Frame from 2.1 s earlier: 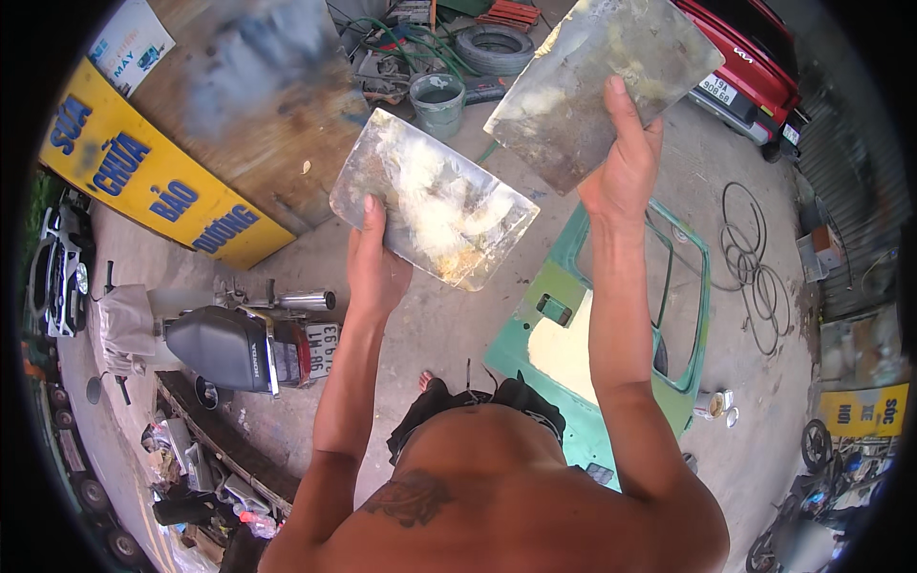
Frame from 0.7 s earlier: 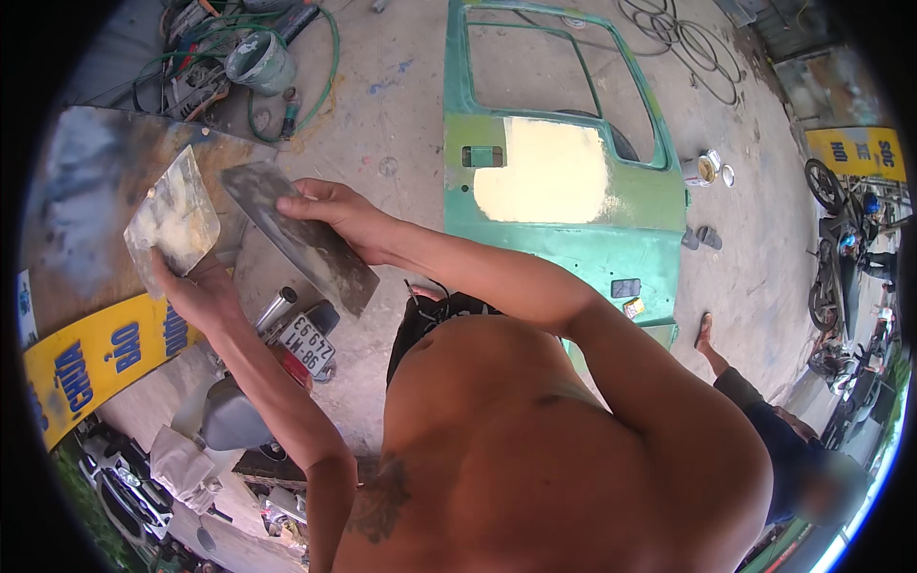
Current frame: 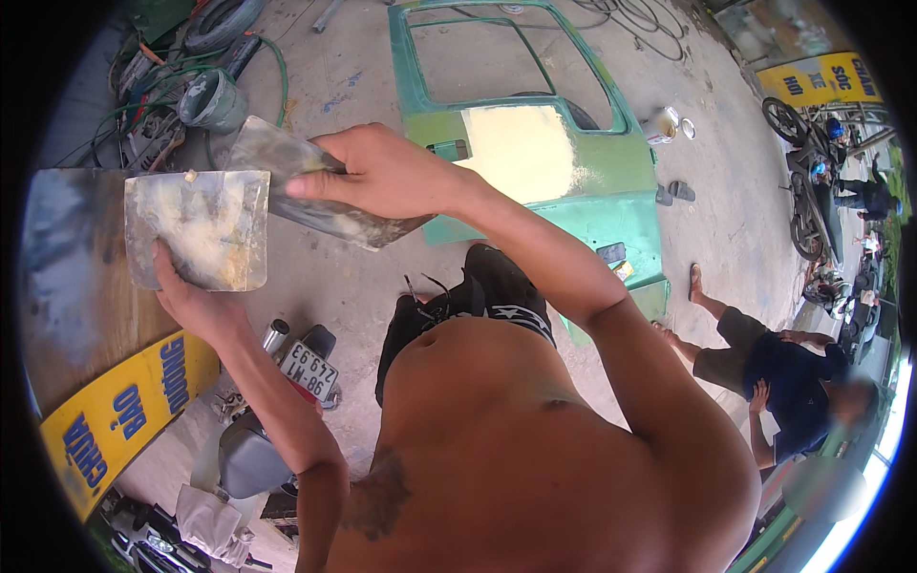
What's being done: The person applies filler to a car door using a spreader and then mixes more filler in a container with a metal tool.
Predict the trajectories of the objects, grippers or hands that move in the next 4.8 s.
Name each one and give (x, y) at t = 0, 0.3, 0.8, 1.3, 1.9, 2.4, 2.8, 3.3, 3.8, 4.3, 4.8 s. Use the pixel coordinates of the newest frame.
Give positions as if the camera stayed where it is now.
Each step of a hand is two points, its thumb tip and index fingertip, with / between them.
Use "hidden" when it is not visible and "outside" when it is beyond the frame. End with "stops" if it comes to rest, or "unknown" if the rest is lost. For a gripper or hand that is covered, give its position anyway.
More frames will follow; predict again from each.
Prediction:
filler-smeared metal spreader: (198, 229) (392, 124) (458, 172) (483, 169) (507, 171) (515, 177) (536, 172) (566, 256) (584, 399) (554, 496) (668, 459)
dark metal spreader: (327, 186) (452, 159) (601, 196) (587, 200) (606, 193) (589, 192) (573, 219) (582, 298) (576, 472) (611, 477) (590, 499)
left hand: (163, 237)/(169, 214) (394, 141)/(379, 140) (456, 155)/(442, 176) (483, 156)/(469, 172) (508, 158)/(493, 174) (502, 152)/(502, 165) (540, 142)/(541, 144) (574, 250)/(579, 266) (601, 388)/(602, 392) (593, 484)/(587, 485) (685, 447)/(681, 448)
right hand: (297, 189)/(314, 172) (459, 139)/(454, 127) (605, 195)/(604, 185) (589, 200)/(583, 186) (605, 197)/(598, 181) (593, 200)/(587, 188) (577, 221)/(562, 221) (602, 323)/(601, 289) (588, 486)/(596, 454) (572, 487)/(584, 471) (594, 521)/(598, 502)

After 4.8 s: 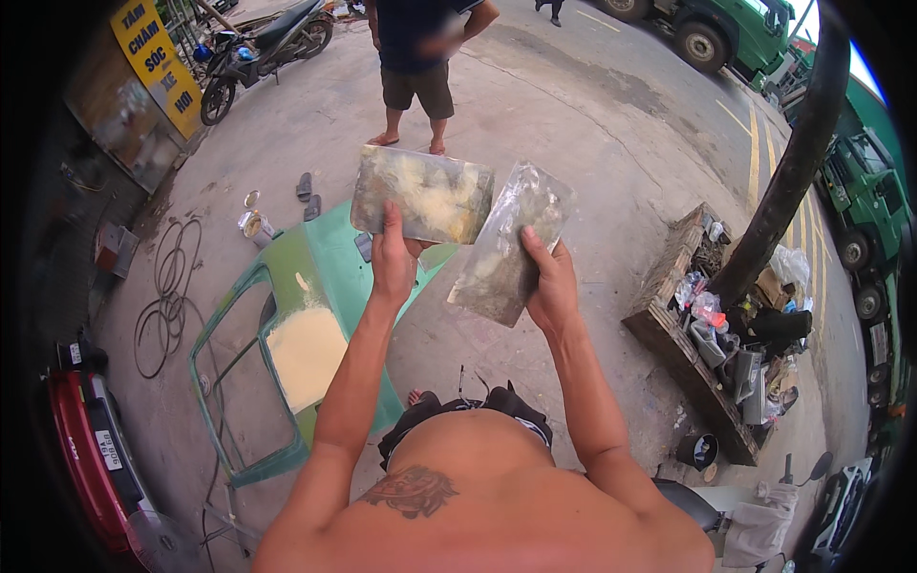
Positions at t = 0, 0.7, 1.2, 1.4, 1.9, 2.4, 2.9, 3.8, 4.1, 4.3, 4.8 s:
filler-smeared metal spreader: (423, 195) (446, 187) (476, 192) (477, 202) (448, 204) (433, 266) (447, 276) (596, 312) (585, 254) (656, 290) (572, 325)
dark metal spreader: (512, 244) (518, 295) (480, 310) (474, 313) (503, 302) (546, 311) (543, 320) (671, 245) (643, 297) (583, 345) (596, 338)
left hand: (389, 198)/(416, 180) (373, 187)/(441, 161) (377, 200)/(449, 170) (376, 212)/(453, 188) (383, 208)/(450, 187) (415, 228)/(434, 223) (426, 262)/(446, 251) (545, 296)/(540, 279) (552, 265)/(544, 250) (607, 319)/(608, 310) (552, 325)/(543, 323)
right hand: (531, 231)/(523, 224) (515, 287)/(511, 268) (486, 292)/(480, 271) (485, 290)/(479, 267) (526, 282)/(522, 255) (580, 276)/(554, 250) (540, 288)/(509, 280) (675, 271)/(655, 247) (641, 300)/(632, 292) (635, 332)/(647, 310) (595, 330)/(580, 332)

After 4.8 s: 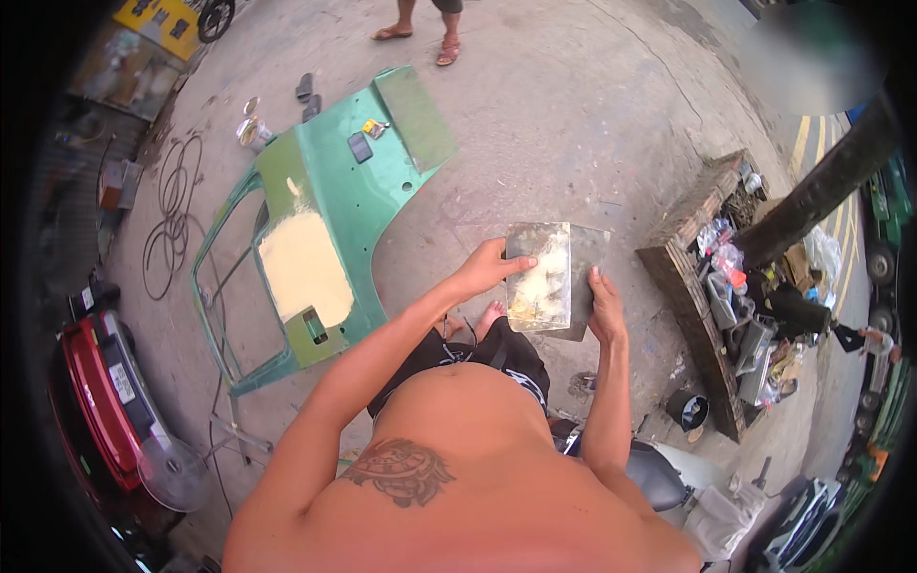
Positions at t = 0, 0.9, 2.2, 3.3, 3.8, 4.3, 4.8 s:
filler-smeared metal spreader: (539, 276) (375, 217) (367, 220) stops
left hand: (526, 262)/(519, 255) (383, 336)/(394, 339) (425, 143)/(423, 144) (372, 79)/(374, 82) (319, 86)/(324, 89) (381, 5)/(388, 9) (298, 56)/(305, 56)
right hand: (584, 270)/(567, 269) (397, 222)/(398, 215) (577, 74)/(574, 74) (352, 4)/(354, 8) (287, 55)/(291, 56) (263, 128)/(273, 130) (245, 138)/(251, 136)

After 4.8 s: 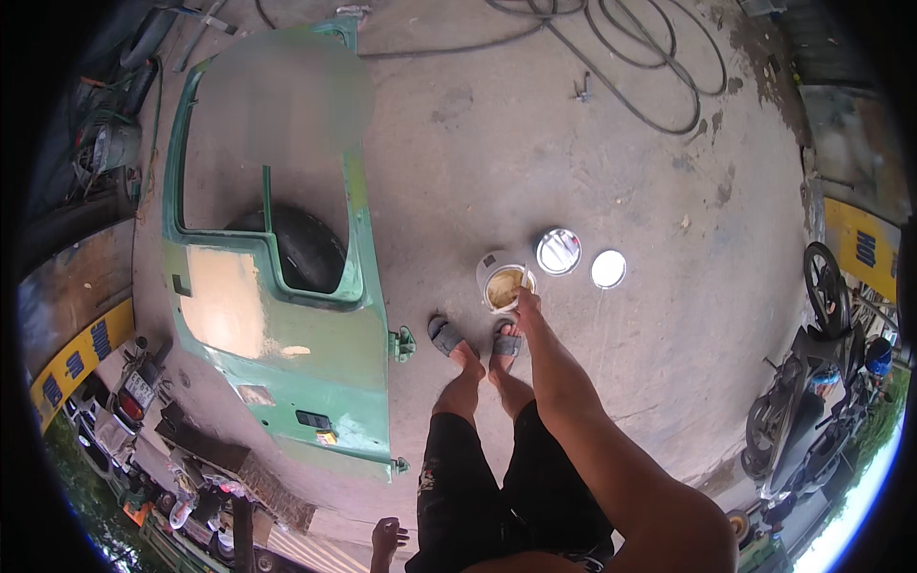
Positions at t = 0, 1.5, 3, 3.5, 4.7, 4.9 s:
open can of yellow filler: (504, 284) outside hidden hidden hidden hidden
left hand: (397, 527)/(398, 524) outside/(237, 4) unknown
right hand: (507, 288)/(509, 291) outside unknown

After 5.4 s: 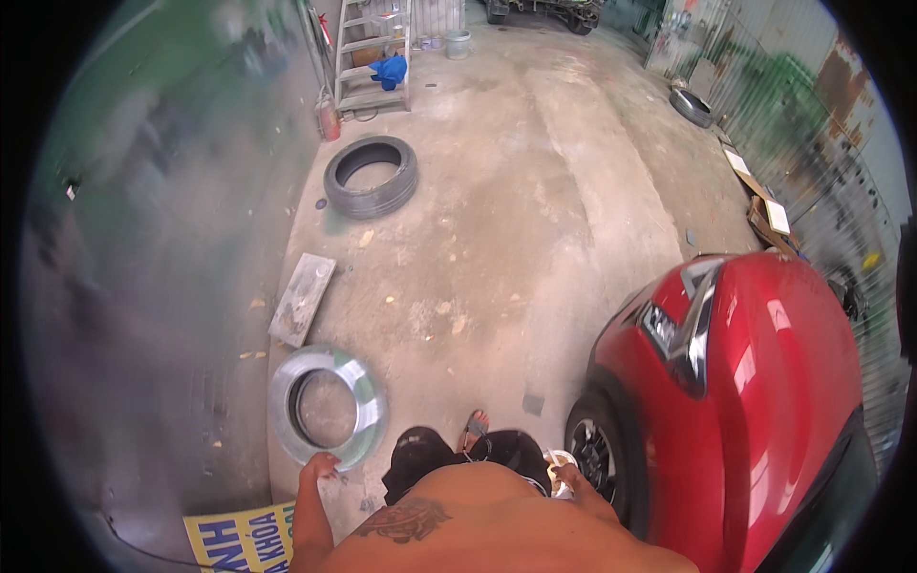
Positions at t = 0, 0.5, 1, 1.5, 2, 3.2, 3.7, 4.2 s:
open can of yellow filler: (560, 473) (561, 316) (570, 202) (570, 133) (553, 89) (525, 39) (508, 21) (491, 10)
left hand: (328, 459)/(328, 459) (361, 316)/(361, 323) (419, 141)/(417, 145) (439, 113)/(435, 119) (450, 47)/(448, 49) (464, 19)/(461, 22) (466, 18)/(466, 20) (451, 14)/(452, 15)
right hand: (544, 466)/(546, 471) (562, 314)/(563, 321) (569, 233)/(568, 240) (576, 133)/(576, 137) (558, 88)/(558, 91) (526, 37)/(526, 40) (509, 21)/(511, 22) (491, 11)/(491, 11)

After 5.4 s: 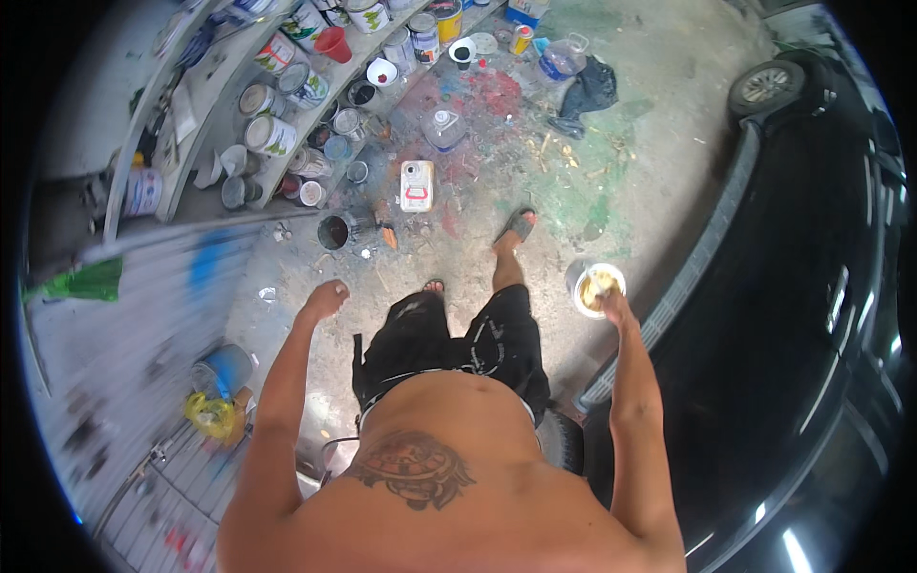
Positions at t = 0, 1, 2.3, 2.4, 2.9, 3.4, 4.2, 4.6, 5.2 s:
open can of yellow filler: (596, 288) (538, 106) stops
large clear plastic bottle with blue label: (563, 59) (563, 59) (623, 146) (613, 145) (593, 154) (591, 159) (585, 161) (581, 164) (579, 156)
long flat metal mixing blade: hidden hidden (368, 180) (373, 173) (376, 147) (438, 96) (494, 99) (505, 116) (510, 114)
left hand: (345, 292)/(343, 292) (355, 136)/(356, 132) (354, 198)/(345, 198) (359, 194)/(349, 194) (364, 173)/(350, 177) (434, 115)/(428, 110) (483, 106)/(480, 111) (495, 125)/(492, 130) (499, 128)/(498, 131)
right hand: (594, 294)/(601, 293) (580, 85)/(610, 74) (602, 111)/(591, 101) (598, 112)/(588, 102) (577, 117)/(575, 109) (570, 120)/(572, 114) (565, 122)/(568, 117) (562, 122)/(564, 120) (574, 123)/(575, 115)

